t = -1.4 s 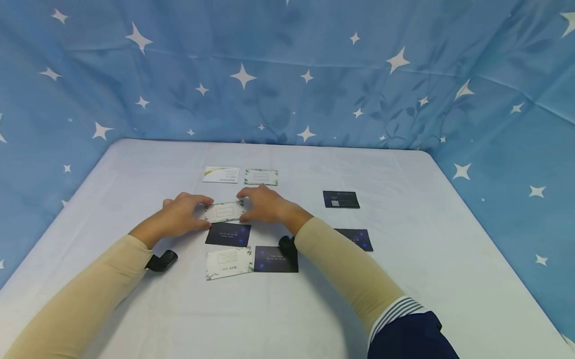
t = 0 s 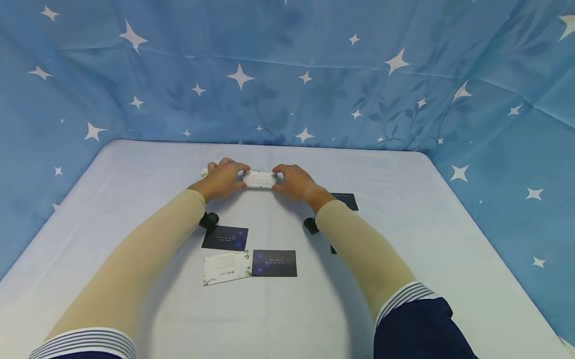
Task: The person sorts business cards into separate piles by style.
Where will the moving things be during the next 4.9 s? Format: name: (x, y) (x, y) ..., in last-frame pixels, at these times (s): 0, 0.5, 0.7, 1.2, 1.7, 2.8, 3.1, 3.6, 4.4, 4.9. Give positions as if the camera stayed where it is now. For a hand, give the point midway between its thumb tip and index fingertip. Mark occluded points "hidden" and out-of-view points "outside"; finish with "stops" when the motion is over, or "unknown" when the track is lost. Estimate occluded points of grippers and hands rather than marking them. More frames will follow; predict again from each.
white floral business card: (226, 268) (226, 268) (226, 268) (226, 268) (226, 268) (227, 264) (227, 263) (226, 263) (232, 231) (253, 196)
left hand: (252, 178) (253, 177) (252, 177) (252, 177) (249, 174) (221, 268) (219, 265) (217, 269) (221, 233) (246, 195)
right hand: (276, 179) (276, 178) (276, 178) (275, 178) (273, 177) (244, 263) (244, 260) (241, 263) (249, 234) (268, 196)

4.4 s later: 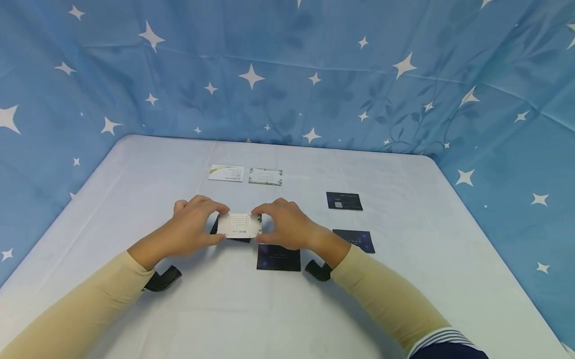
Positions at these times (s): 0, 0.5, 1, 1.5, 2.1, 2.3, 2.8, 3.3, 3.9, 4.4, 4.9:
white floral business card: (240, 225) (261, 192) (268, 175) stops
dark blue business card: (217, 228) (217, 228) (217, 228) (217, 228) (217, 228) (217, 228) (217, 228) (236, 225) (251, 212) (292, 185) (305, 174)
left hand: (230, 227) (254, 192) (262, 174) (261, 174) (261, 175) (259, 176) (237, 199) (232, 222) (243, 214) (284, 184) (297, 175)
right hand: (256, 228) (276, 193) (282, 174) (281, 174) (281, 175) (279, 175) (255, 205) (247, 226) (266, 210) (305, 186) (318, 175)

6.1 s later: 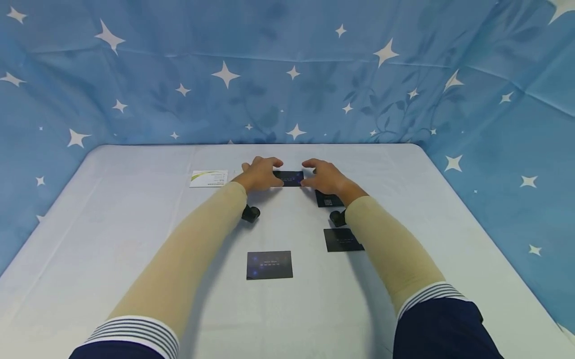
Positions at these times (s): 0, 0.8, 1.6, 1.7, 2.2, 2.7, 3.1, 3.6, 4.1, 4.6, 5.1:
dark business card with QR code: (328, 200) (334, 199) (306, 182) (301, 179) (290, 179) stops
dark blue business card: (270, 265) (270, 265) (270, 265) (270, 265) (270, 265) (270, 265) (270, 265) (270, 265) (270, 265) (269, 262) (274, 249)
left hand: (288, 175) (329, 197) (300, 178) (295, 176) (283, 176) (281, 177) (281, 177) (274, 193) (263, 248) (260, 263) (264, 252)
right hand: (306, 174) (350, 196) (323, 178) (318, 176) (306, 176) (304, 177) (304, 177) (302, 192) (291, 247) (289, 261) (291, 251)

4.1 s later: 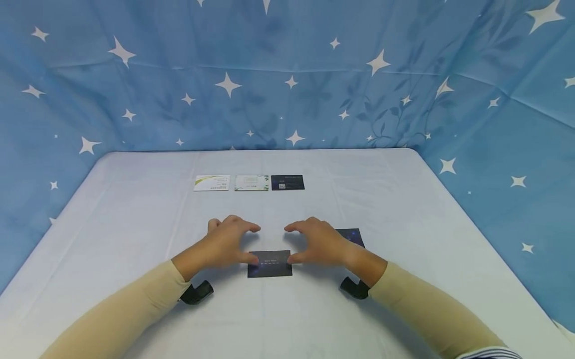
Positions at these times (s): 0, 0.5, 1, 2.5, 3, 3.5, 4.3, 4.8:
dark blue business card: (270, 263) (270, 262) (274, 249) (286, 182) stops
dark blue business card: (351, 236) (351, 236) (351, 236) (351, 236) (351, 236) (351, 236) (351, 236) (339, 239)
left hand: (263, 246) (261, 261) (265, 250) (282, 182) (280, 181) (281, 180) (321, 219) (329, 240)
right hand: (290, 246) (289, 259) (291, 250) (300, 181) (300, 180) (301, 180) (338, 221) (349, 239)

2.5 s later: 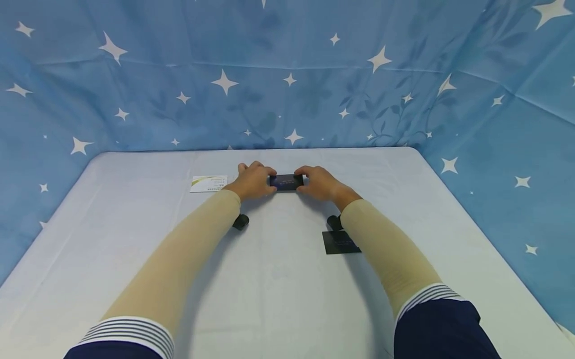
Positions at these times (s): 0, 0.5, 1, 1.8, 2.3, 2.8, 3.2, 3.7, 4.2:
dark blue business card: (341, 242) (341, 242) (341, 242) (341, 242) (342, 245) (336, 241) (320, 225) (297, 198) (284, 183)
left hand: (281, 182) (280, 182) (281, 181) (322, 221) (330, 242) (330, 239) (312, 221) (290, 193) (279, 183)
right hand: (299, 181) (300, 180) (301, 180) (339, 223) (350, 242) (346, 237) (336, 221) (311, 193) (299, 180)

